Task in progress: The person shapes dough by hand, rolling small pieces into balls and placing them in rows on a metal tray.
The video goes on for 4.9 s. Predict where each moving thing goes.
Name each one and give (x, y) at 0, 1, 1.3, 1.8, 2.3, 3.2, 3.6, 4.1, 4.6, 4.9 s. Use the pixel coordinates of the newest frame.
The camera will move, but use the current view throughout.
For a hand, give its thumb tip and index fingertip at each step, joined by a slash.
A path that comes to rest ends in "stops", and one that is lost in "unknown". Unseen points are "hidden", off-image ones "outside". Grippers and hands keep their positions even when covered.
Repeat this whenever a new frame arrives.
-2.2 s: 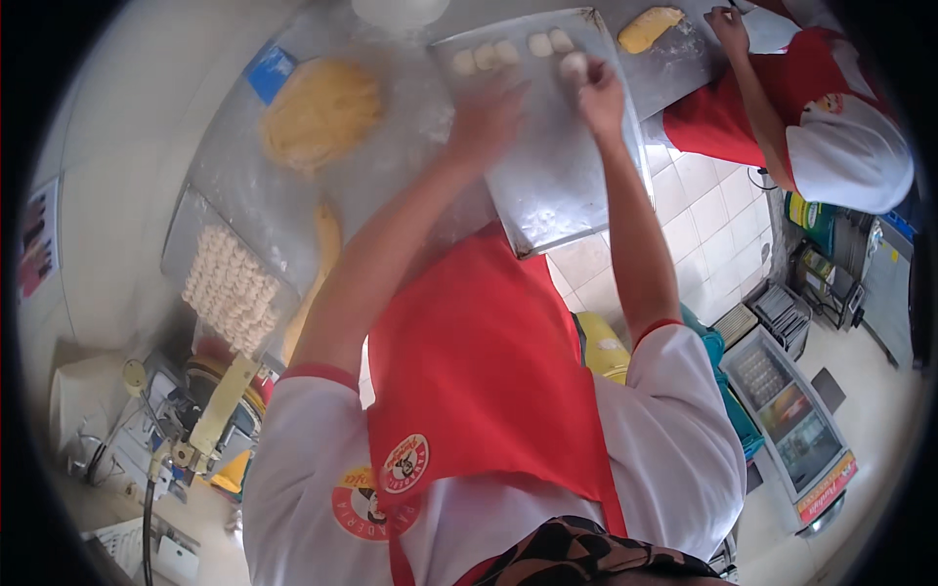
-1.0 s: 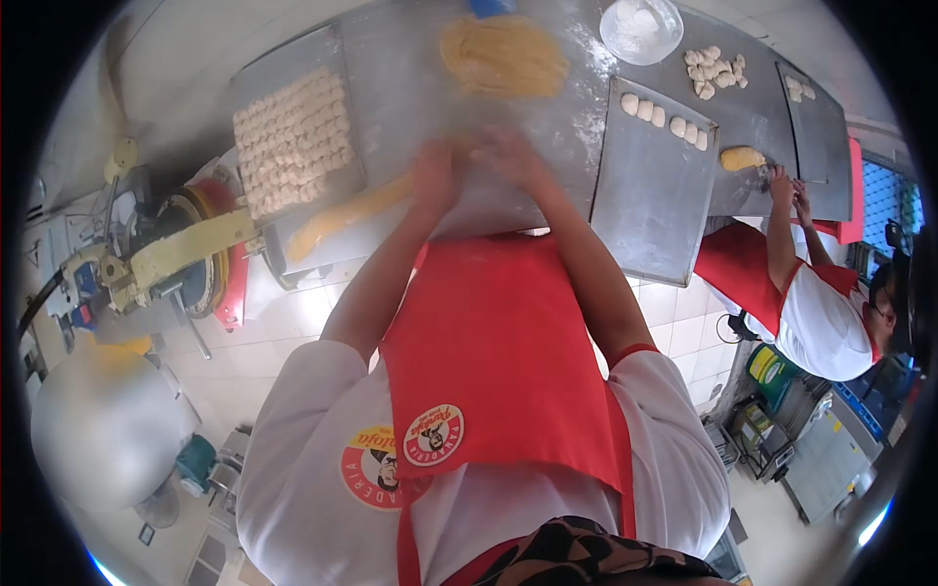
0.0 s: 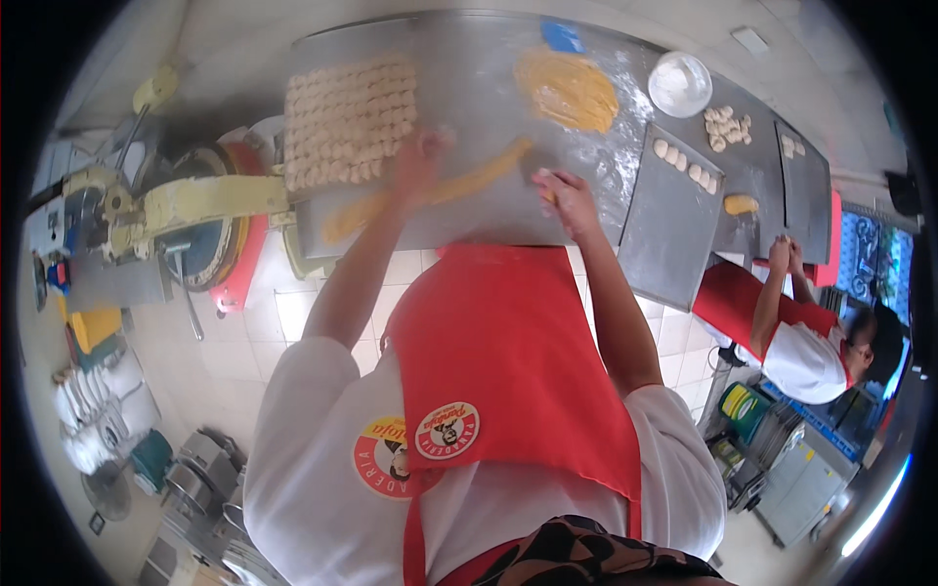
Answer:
white dough ball: (443, 138) (578, 165) (584, 170) (586, 178) (578, 203) (578, 197) (582, 184) (586, 203) (633, 186) (661, 164)
small yellow dough piece: (547, 193) (566, 182) (573, 179) hidden hidden hidden hidden hidden hidden hidden
left hand: (444, 146)/(435, 142) (565, 160)/(566, 160) (568, 167)/(566, 158) (569, 173)/(568, 166) (569, 207)/(567, 194) (566, 203)/(569, 191) (553, 203)/(548, 185) (556, 209)/(561, 196) (537, 206)/(539, 199) (539, 208)/(536, 202)
right hand: (542, 173)/(537, 177) (573, 170)/(580, 149) (583, 170)/(580, 159) (576, 178)/(578, 170) (573, 209)/(575, 199) (572, 201)/(577, 195) (568, 162)/(580, 151) (579, 214)/(580, 200) (619, 189)/(634, 190) (646, 165)/(663, 173)

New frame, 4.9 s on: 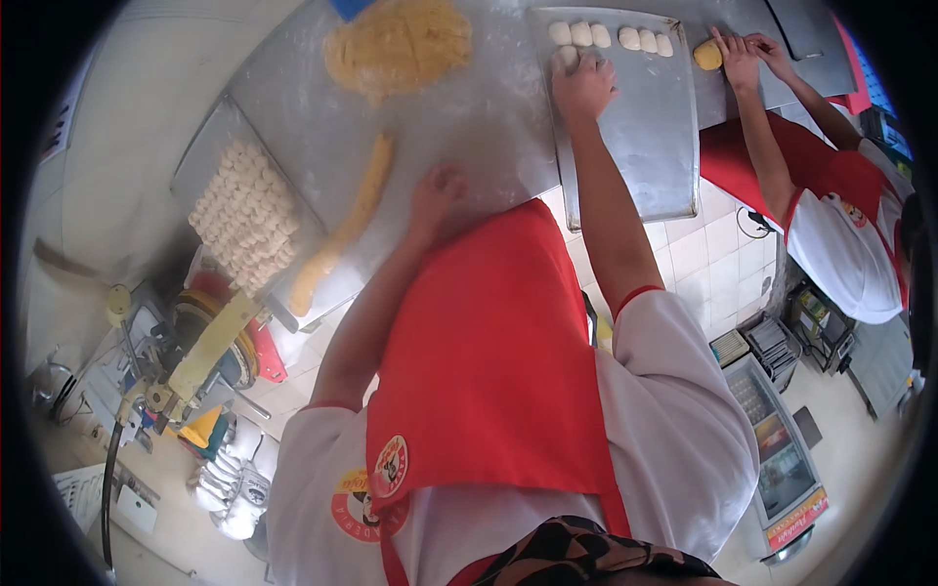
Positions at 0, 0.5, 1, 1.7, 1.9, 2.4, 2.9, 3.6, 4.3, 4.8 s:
long yellow dough rope: (353, 224) (346, 232) (336, 243) stops
white dough ball: hidden hidden hidden hidden (331, 208) (394, 177) (394, 183) (394, 187) (463, 171) (470, 164)
small yellow dough piece: hidden hidden hidden (455, 160) (390, 187) hidden hidden hidden hidden hidden
left hand: (455, 180)/(453, 171) (399, 163)/(376, 154) (410, 183)/(395, 174) (301, 214)/(285, 215) (333, 191)/(334, 181) (381, 168)/(394, 165) (395, 171)/(402, 159) (397, 177)/(398, 166) (461, 163)/(456, 154) (465, 165)/(464, 151)
right hand: (557, 61)/(586, 57) (571, 63)/(592, 60) (406, 180)/(405, 161) (431, 146)/(433, 140) (380, 197)/(384, 182) (412, 167)/(411, 159) (399, 180)/(394, 148) (399, 184)/(405, 169) (468, 170)/(471, 156) (481, 158)/(473, 148)

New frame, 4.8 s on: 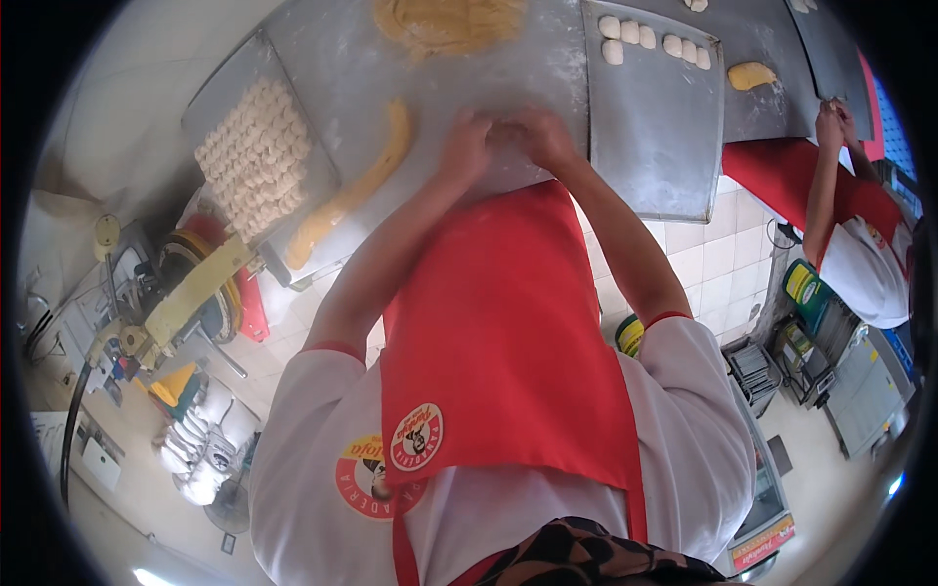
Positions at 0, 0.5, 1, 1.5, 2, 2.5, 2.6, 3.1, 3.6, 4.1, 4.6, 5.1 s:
long yellow dough rope: (359, 190) (359, 190) (359, 190) (359, 190) (359, 190) (359, 190) (359, 190) (342, 204) (330, 212) (346, 198) stops
white dough ball: (503, 133) (488, 125) (494, 116) (494, 142) (607, 82) (610, 75) stops
white dough ball: hidden hidden hidden hidden hidden hidden hidden hidden hidden hidden (394, 135) (452, 145)
left hand: (496, 134)/(497, 121) (490, 131)/(481, 117) (469, 146)/(462, 135) (463, 152)/(459, 147) (454, 160)/(448, 156) (451, 163)/(444, 160) (451, 170)/(444, 167) (420, 120)/(402, 110) (409, 140)/(398, 133) (274, 189)/(262, 187) (391, 135)/(392, 126) (431, 114)/(450, 120)
right hand: (512, 130)/(506, 120) (493, 125)/(496, 106) (479, 113)/(483, 84) (493, 154)/(493, 124) (589, 83)/(615, 81) (602, 77)/(623, 74) (607, 81)/(625, 76) (467, 113)/(468, 101) (417, 117)/(418, 108) (447, 116)/(449, 109) (388, 143)/(392, 129) (456, 140)/(452, 124)

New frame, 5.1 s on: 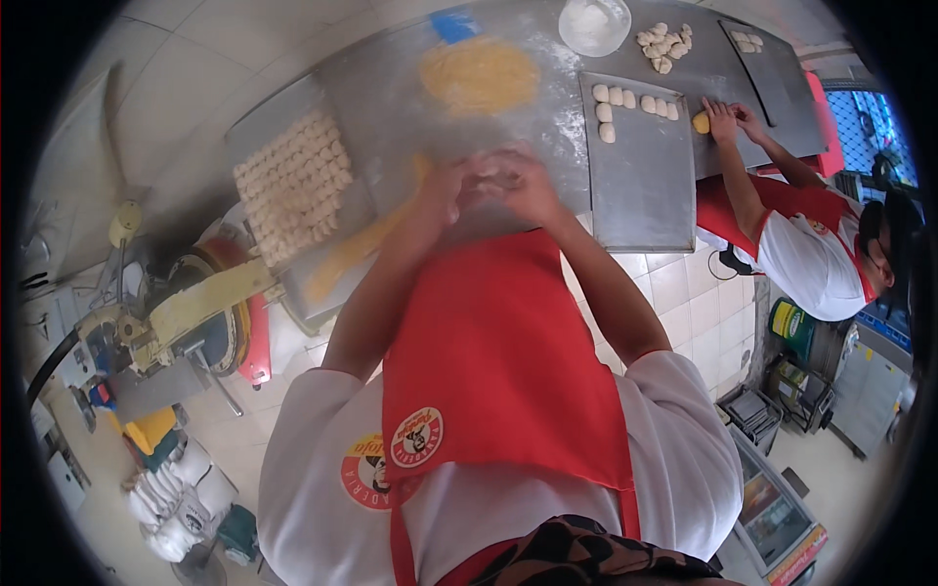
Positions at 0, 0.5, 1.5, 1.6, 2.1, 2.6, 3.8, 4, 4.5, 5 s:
white dough ball: (487, 179) (490, 156) (507, 174) (509, 175) (516, 187) (525, 183) (515, 173) (521, 187) (596, 159) (605, 150)
small yellow dough piece: (492, 162) (490, 154) (504, 181) (504, 180) hidden hidden hidden hidden hidden hidden
left hand: (470, 153)/(483, 163) (480, 154)/(487, 153) (501, 174)/(497, 167) (499, 175)/(495, 169) (513, 188)/(508, 178) (517, 190)/(521, 178) (500, 198)/(498, 183) (497, 196)/(497, 181) (489, 198)/(490, 185) (488, 201)/(483, 191)
right hand: (493, 172)/(491, 158) (500, 150)/(499, 135) (510, 170)/(509, 164) (509, 171)/(508, 165) (512, 194)/(512, 177) (523, 188)/(523, 180) (516, 179)/(509, 160) (526, 201)/(521, 180) (582, 162)/(599, 159) (596, 151)/(616, 150)

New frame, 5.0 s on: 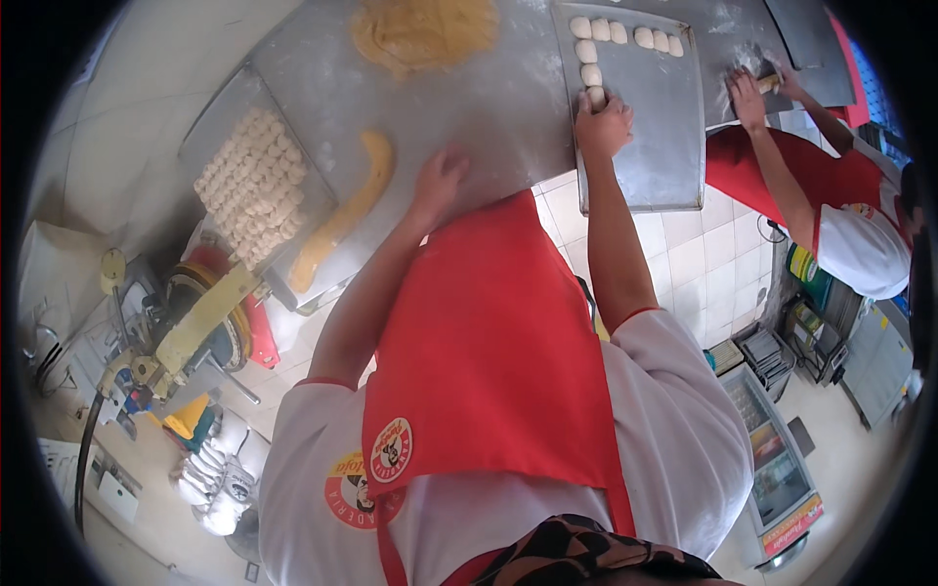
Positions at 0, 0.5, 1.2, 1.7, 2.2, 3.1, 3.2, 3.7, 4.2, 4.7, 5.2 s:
long yellow dough rope: (347, 215) (343, 221) (327, 234) (347, 215) stops
white dough ball: hidden hidden hidden hidden (371, 148) (402, 147) (404, 148) (441, 142) (444, 140) (483, 151) (490, 141)
small yellow dough piece: hidden hidden (404, 126) (458, 148) (410, 139) (411, 134) (409, 138) (447, 150) hidden hidden hidden
left hand: (460, 164)/(455, 151) (398, 145)/(375, 141) (394, 165)/(382, 153) (275, 188)/(265, 188) (377, 142)/(380, 132) (396, 134)/(412, 127) (403, 136)/(413, 128) (440, 135)/(434, 122) (440, 137)/(440, 131) (479, 150)/(478, 137) (486, 149)/(485, 138)
right hand: (586, 96)/(612, 94) (503, 111)/(513, 99) (393, 139)/(393, 134) (436, 136)/(444, 138) (378, 155)/(386, 141) (413, 144)/(408, 112) (415, 140)/(410, 110) (440, 138)/(440, 127) (443, 138)/(446, 125) (484, 157)/(482, 142) (497, 145)/(493, 134)

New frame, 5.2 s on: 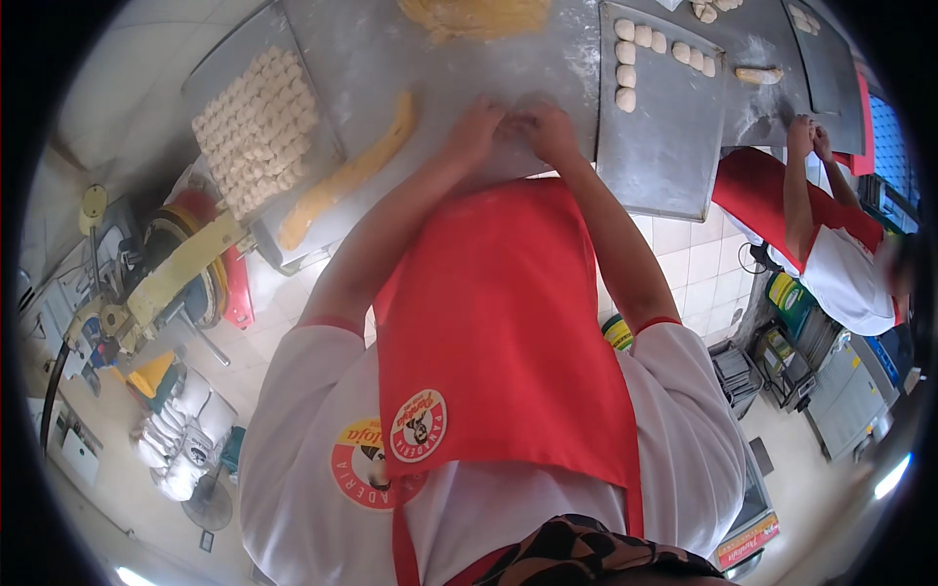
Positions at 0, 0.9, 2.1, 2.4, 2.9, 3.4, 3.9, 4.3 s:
long yellow dough rope: (353, 173) (353, 173) (353, 173) (353, 173) (342, 181) (315, 205) (332, 191) (332, 191)
white dough ball: (511, 120) (502, 102) (621, 121) stops
white dough ball: hidden hidden hidden hidden hidden hidden (333, 107) (438, 89)
small yellow dough piece: hidden hidden hidden hidden hidden hidden (463, 123) (465, 92)
left hand: (506, 127)/(506, 116) (468, 137)/(466, 127) (459, 141)/(458, 136) (435, 135)/(423, 127) (422, 134)/(410, 119) (407, 135)/(389, 125) (336, 105)/(331, 103) (427, 92)/(432, 89)
right hand: (516, 125)/(514, 113) (492, 92)/(497, 66) (613, 117)/(634, 121) (621, 122)/(634, 121) (468, 120)/(478, 102) (410, 111)/(413, 106) (438, 99)/(445, 97) (433, 99)/(442, 83)

